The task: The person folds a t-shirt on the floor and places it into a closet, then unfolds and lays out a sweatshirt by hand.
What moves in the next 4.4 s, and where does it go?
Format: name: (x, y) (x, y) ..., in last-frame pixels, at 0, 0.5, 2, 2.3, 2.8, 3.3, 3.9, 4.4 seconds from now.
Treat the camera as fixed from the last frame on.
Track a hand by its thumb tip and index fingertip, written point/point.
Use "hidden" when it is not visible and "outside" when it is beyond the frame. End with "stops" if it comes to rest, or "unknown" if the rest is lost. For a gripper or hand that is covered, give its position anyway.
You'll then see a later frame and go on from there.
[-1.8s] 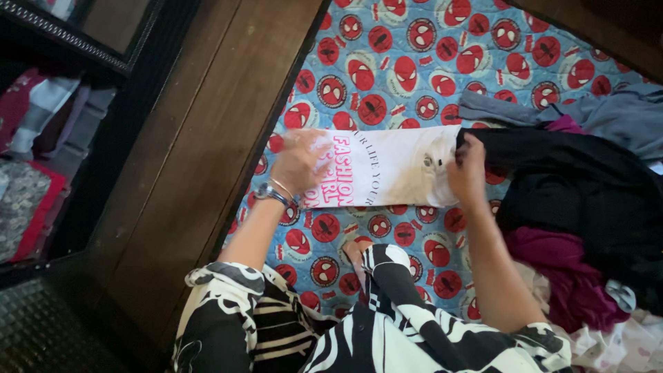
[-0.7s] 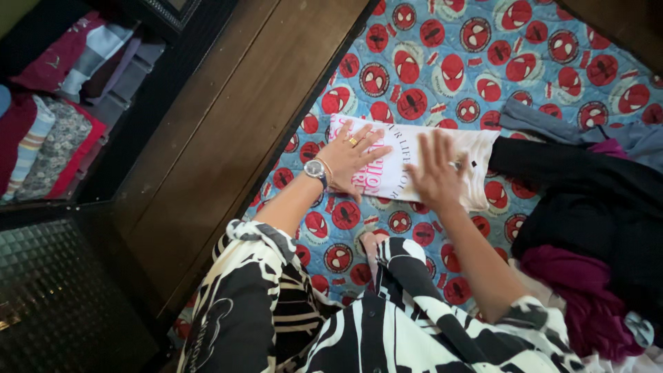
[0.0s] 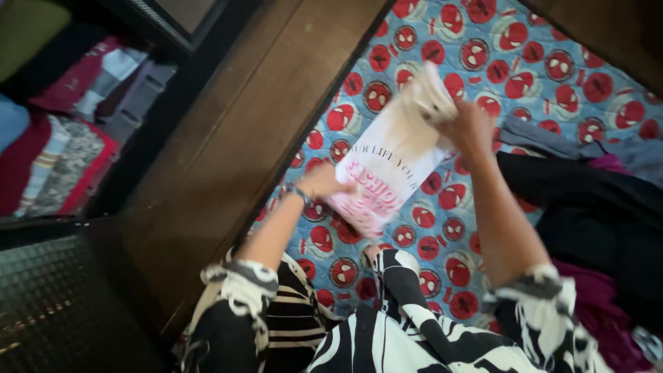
white t-shirt with pink lettering: (392, 155) (369, 134) (370, 125) (368, 143) (354, 172) (58, 102) outside outside
left hand: (354, 192)/(344, 180) (342, 150)/(325, 141) (352, 103)/(349, 114) (355, 151)/(359, 147) (322, 133)/(335, 132) outside/(4, 27) outside outside
right hand: (433, 126)/(451, 117) (346, 175)/(357, 137) (395, 111)/(412, 94) (377, 172)/(380, 163) (377, 181)/(366, 168) (232, 174)/(202, 94) outside outside

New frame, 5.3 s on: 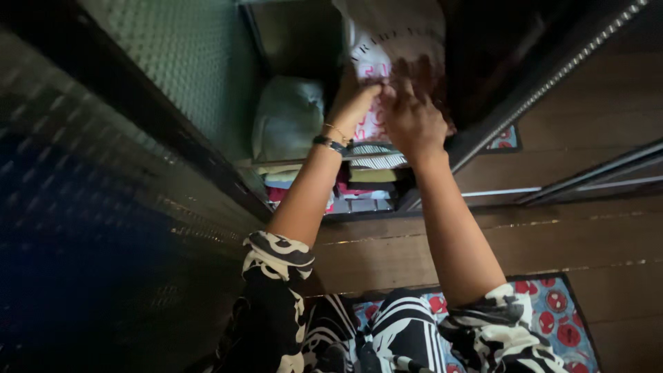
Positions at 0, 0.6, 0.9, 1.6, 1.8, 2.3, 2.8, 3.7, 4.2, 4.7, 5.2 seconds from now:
white t-shirt with pink lettering: (398, 60) (426, 176) hidden hidden hidden hidden hidden hidden hidden hidden hidden
left hand: (379, 88)/(371, 66) (541, 350)/(530, 302) outside outside outside outside outside outside outside outside outside
right hand: (387, 90)/(404, 58) (556, 366)/(550, 348) outside outside outside outside outside outside outside outside outside

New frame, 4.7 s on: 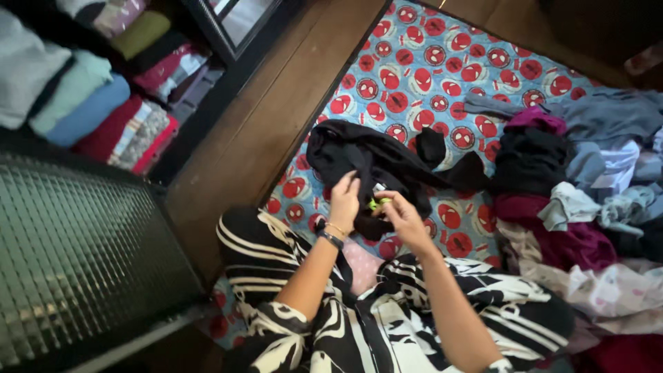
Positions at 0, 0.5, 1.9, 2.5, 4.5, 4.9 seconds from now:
black sweatshirt with neon green print: (368, 171) (386, 178) (394, 236) (381, 212) (434, 211) (388, 179)
left hand: (358, 179)/(359, 175) (377, 224)/(375, 201) (372, 228)/(375, 217) (363, 180)/(375, 192) (381, 173)/(395, 160) (366, 221)/(358, 189)
right hand: (384, 204)/(378, 200) (417, 180)/(414, 172) (421, 226)/(420, 218) (406, 210)/(422, 187) (430, 197)/(434, 184) (373, 229)/(372, 219)

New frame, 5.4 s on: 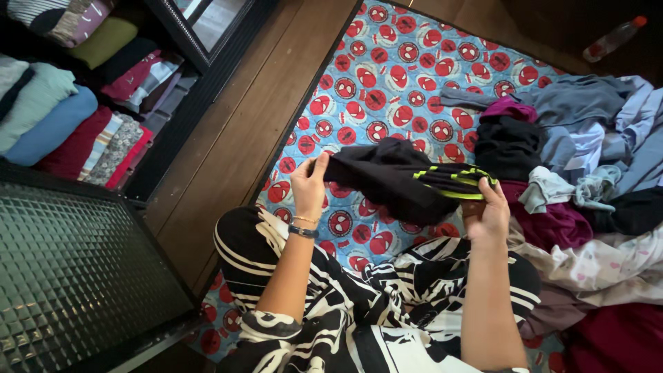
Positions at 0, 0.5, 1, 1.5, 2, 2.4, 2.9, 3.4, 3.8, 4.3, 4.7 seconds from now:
black sweatshirt with neon green print: (399, 178) (376, 189) (398, 198) (407, 151) (372, 170) (358, 143) (335, 145) (340, 156) (338, 169) (335, 164) (335, 161)
left hand: (328, 157)/(330, 166) (312, 175)/(314, 179) (386, 253)/(394, 239) (359, 169)/(369, 164) (325, 164)/(340, 163) (326, 152)/(323, 142) (300, 153)/(297, 143) (336, 156)/(329, 133) (331, 144)/(333, 146) (289, 127)/(288, 123) (294, 130)/(295, 124)
right hand: (476, 180)/(477, 176) (371, 259)/(370, 255) (395, 203)/(393, 190) (420, 174)/(441, 145) (383, 205)/(380, 206) (421, 190)/(421, 184) (383, 134)/(381, 131) (358, 186)/(366, 183) (357, 183)/(374, 167) (386, 164)/(392, 157) (336, 171)/(348, 155)

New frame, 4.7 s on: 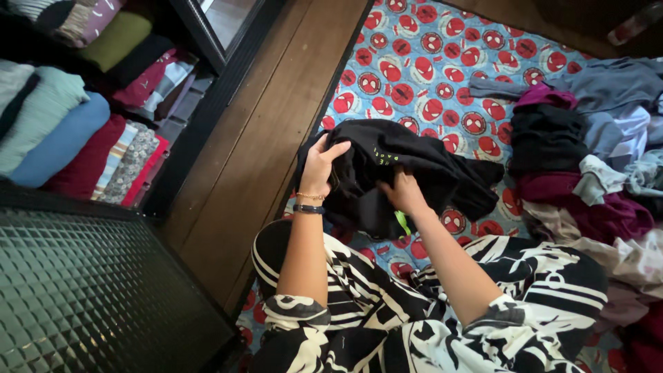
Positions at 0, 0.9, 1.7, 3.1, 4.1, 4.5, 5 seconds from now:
black sweatshirt with neon green print: (383, 174) (397, 193) (424, 213) (431, 209) (430, 215) stops
left hand: (346, 144)/(345, 137) (407, 189)/(406, 181) (418, 215)/(422, 214) (419, 224)/(417, 215) (413, 215)/(411, 207) (418, 215)/(419, 208) (414, 223)/(416, 215)
right hand: (379, 183)/(390, 164) (458, 205)/(458, 205) (477, 211)/(480, 207) (476, 212)/(508, 173) (452, 228)/(459, 209) (447, 228)/(456, 200) (448, 223)/(453, 217)

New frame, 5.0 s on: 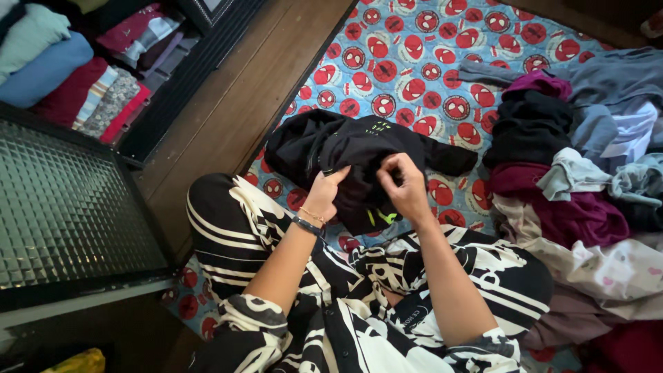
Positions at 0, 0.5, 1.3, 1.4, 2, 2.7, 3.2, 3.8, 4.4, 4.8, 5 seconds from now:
left hand: (349, 172)/(355, 167) (365, 180)/(366, 170) (375, 188)/(368, 183) (377, 194)/(366, 188) (358, 170)/(366, 165) (371, 190)/(369, 179) (366, 178)/(366, 169) (348, 155)/(355, 159) (361, 168)/(365, 162) (358, 161)/(364, 163) (372, 175)/(375, 173)
right hand: (378, 173)/(384, 168) (373, 181)/(383, 162) (398, 164)/(398, 160) (400, 163)/(400, 160) (378, 190)/(393, 147) (391, 176)/(390, 175) (386, 170)/(394, 167) (366, 197)/(371, 191) (386, 194)/(392, 143) (382, 174)/(388, 170) (403, 159)/(406, 165)

